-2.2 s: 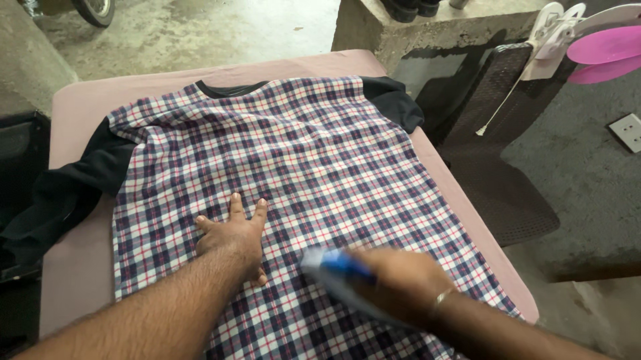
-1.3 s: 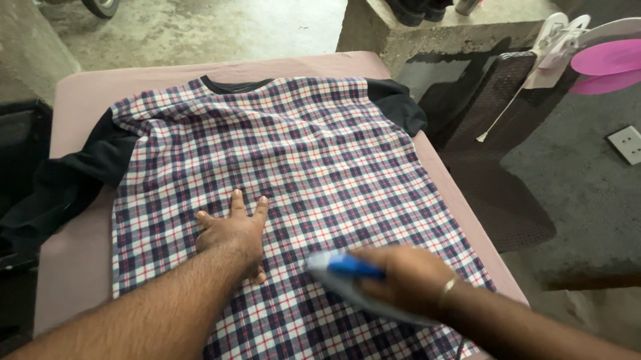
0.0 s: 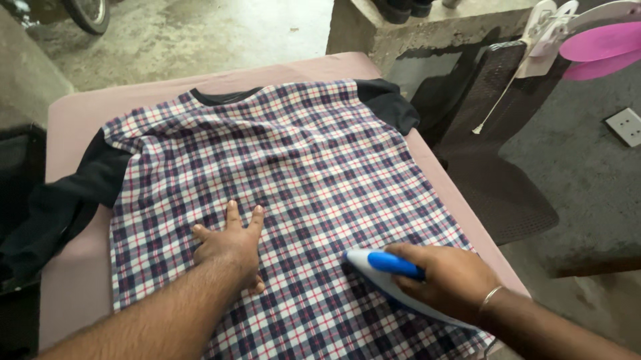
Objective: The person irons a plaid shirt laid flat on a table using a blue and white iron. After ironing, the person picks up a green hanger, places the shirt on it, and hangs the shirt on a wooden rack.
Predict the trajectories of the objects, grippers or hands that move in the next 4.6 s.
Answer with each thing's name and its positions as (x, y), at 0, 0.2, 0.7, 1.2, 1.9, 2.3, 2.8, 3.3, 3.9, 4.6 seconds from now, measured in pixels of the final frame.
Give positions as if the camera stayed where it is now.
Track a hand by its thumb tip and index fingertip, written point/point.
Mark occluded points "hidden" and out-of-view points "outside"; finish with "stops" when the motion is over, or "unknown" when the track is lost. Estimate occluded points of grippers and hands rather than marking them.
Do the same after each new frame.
blue and white iron: (406, 285) (427, 270) (421, 278) (422, 289) (434, 283) (445, 278) (431, 255) (405, 240) (383, 260) (366, 285)
right hand: (398, 277)/(389, 247) (406, 238)/(418, 219) (402, 255)/(406, 233) (403, 269)/(406, 247) (419, 260)/(423, 245) (429, 248)/(436, 234) (415, 230)/(422, 219) (386, 218)/(393, 202) (367, 249)/(360, 228) (357, 288)/(335, 255)

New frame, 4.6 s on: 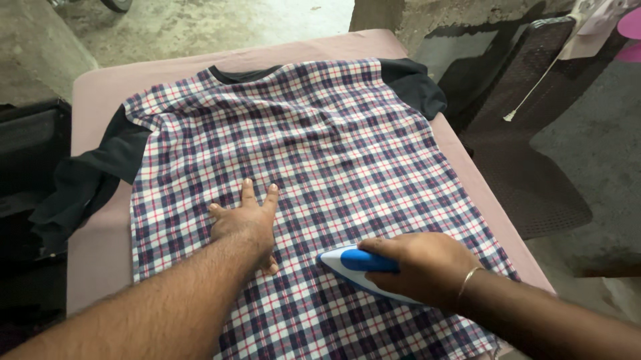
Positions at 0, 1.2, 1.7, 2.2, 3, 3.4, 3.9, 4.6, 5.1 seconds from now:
blue and white iron: (381, 274) (424, 266) (423, 210) (473, 260) (560, 257) (631, 288) (541, 199) (518, 228) (518, 228)
plaid shirt with black sleeves: (306, 198) (306, 198) (306, 198) (306, 198) (306, 198) (358, 186) (300, 211) (293, 221) (291, 233)
left hand: (273, 274)/(274, 186) (273, 274)/(275, 185) (274, 273)/(275, 184) (274, 274)/(270, 188) (450, 282)/(455, 247) (477, 271)/(497, 258) (436, 283)/(443, 277) (297, 247)/(290, 221) (169, 250)/(157, 252)
right hand: (370, 277)/(350, 242) (408, 246)/(409, 219) (410, 183)/(419, 160) (467, 233)/(479, 206) (575, 279)/(576, 260) outside (543, 222)/(554, 198) (483, 304)/(511, 293) (422, 233)/(429, 234)

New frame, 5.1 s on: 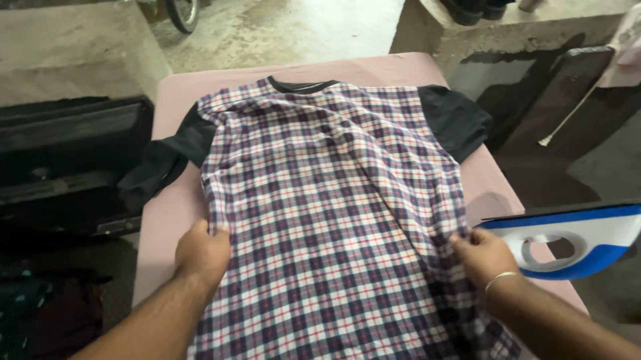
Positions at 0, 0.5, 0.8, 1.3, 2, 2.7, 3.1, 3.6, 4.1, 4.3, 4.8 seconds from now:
plaid shirt with black sleeves: (330, 220) (339, 226) (338, 233) (332, 225) stops
left hand: (224, 225)/(212, 227) (197, 278)/(189, 283) (212, 297)/(175, 241) (203, 267)/(135, 222) outside unknown
right hand: (452, 236)/(458, 239) (513, 278)/(520, 274) (467, 270)/(483, 235) (250, 241)/(245, 174) outside unknown

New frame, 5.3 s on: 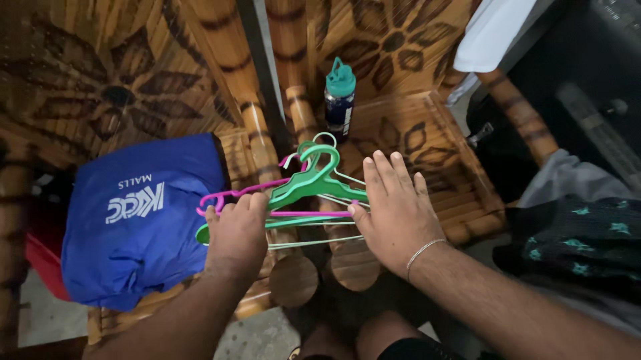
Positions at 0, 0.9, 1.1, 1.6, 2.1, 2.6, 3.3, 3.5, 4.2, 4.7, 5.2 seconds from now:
green plastic hanger: (316, 190) (448, 199) (579, 268) outside hidden hidden outside outside outside hidden hidden
left hand: (257, 219)/(264, 202) (372, 207)/(350, 169) (501, 253)/(467, 215) unknown
right hand: (355, 208)/(372, 161) (485, 240)/(523, 208) outside unknown

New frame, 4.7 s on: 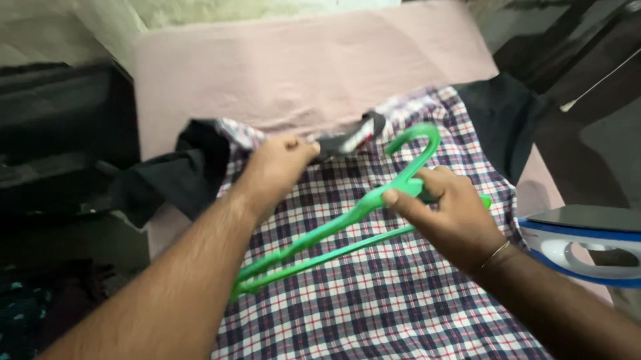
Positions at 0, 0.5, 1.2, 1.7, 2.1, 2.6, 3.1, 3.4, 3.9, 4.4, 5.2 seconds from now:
plaid shirt with black sleeves: (366, 250) (369, 296) (398, 327) (404, 304) (423, 339) (443, 332) (427, 310) (422, 315) (409, 295) (435, 324) (407, 296)
green plastic hanger: (386, 203) (409, 223) (441, 124) (568, 29) (515, 23) (424, 111) outside (455, 93) outside (474, 74) (461, 106)
left hand: (318, 143)/(319, 158) (281, 227)/(264, 212) (323, 264)/(338, 248) (344, 247)/(335, 230) (410, 244)/(410, 231) (274, 164)/(291, 153) (265, 179)/(286, 158) (288, 154)/(287, 147) (255, 154)/(277, 148) (279, 145)/(289, 121) (129, 132)/(233, 99)
right hand: (389, 196)/(403, 213) (471, 165)/(428, 205) (480, 97)/(424, 191) outside/(511, 99) outside/(459, 107) (498, 19)/(448, 59) outside (532, 16)/(482, 95) outside outside/(513, 87) (456, 148)/(472, 123)

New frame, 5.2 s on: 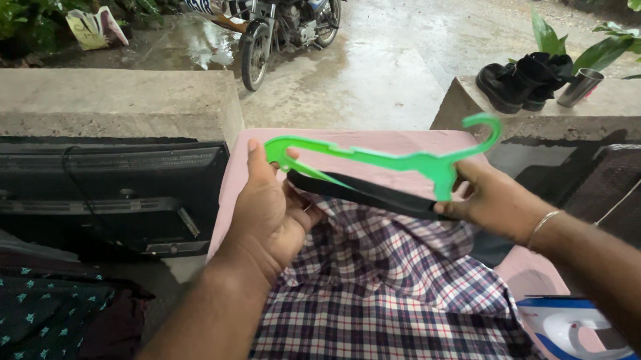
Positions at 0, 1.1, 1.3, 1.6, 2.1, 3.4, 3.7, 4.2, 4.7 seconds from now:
plaid shirt with black sleeves: (386, 290) (392, 296) (392, 298) (394, 297) (401, 299) (408, 254) (420, 258) (418, 269) (407, 266)
green plastic hanger: (426, 170) (422, 197) (425, 209) (418, 194) (428, 206) (498, 98) (491, 127) (472, 133) (455, 124)
left hand: (255, 148)/(301, 147) (260, 186)/(299, 194) (265, 194)/(299, 200) (248, 199)/(291, 202) (270, 203)/(304, 203) (328, 132)/(323, 80) (343, 158)/(354, 146) (367, 109)/(381, 93) (393, 161)/(334, 170)
right hand: (437, 209)/(449, 195) (433, 215)/(435, 218) (451, 228)/(447, 227) (471, 210)/(465, 205) (444, 212)/(445, 198) (494, 106)/(490, 118) (488, 136)/(489, 142) (475, 147)/(467, 148) (470, 150)/(477, 152)

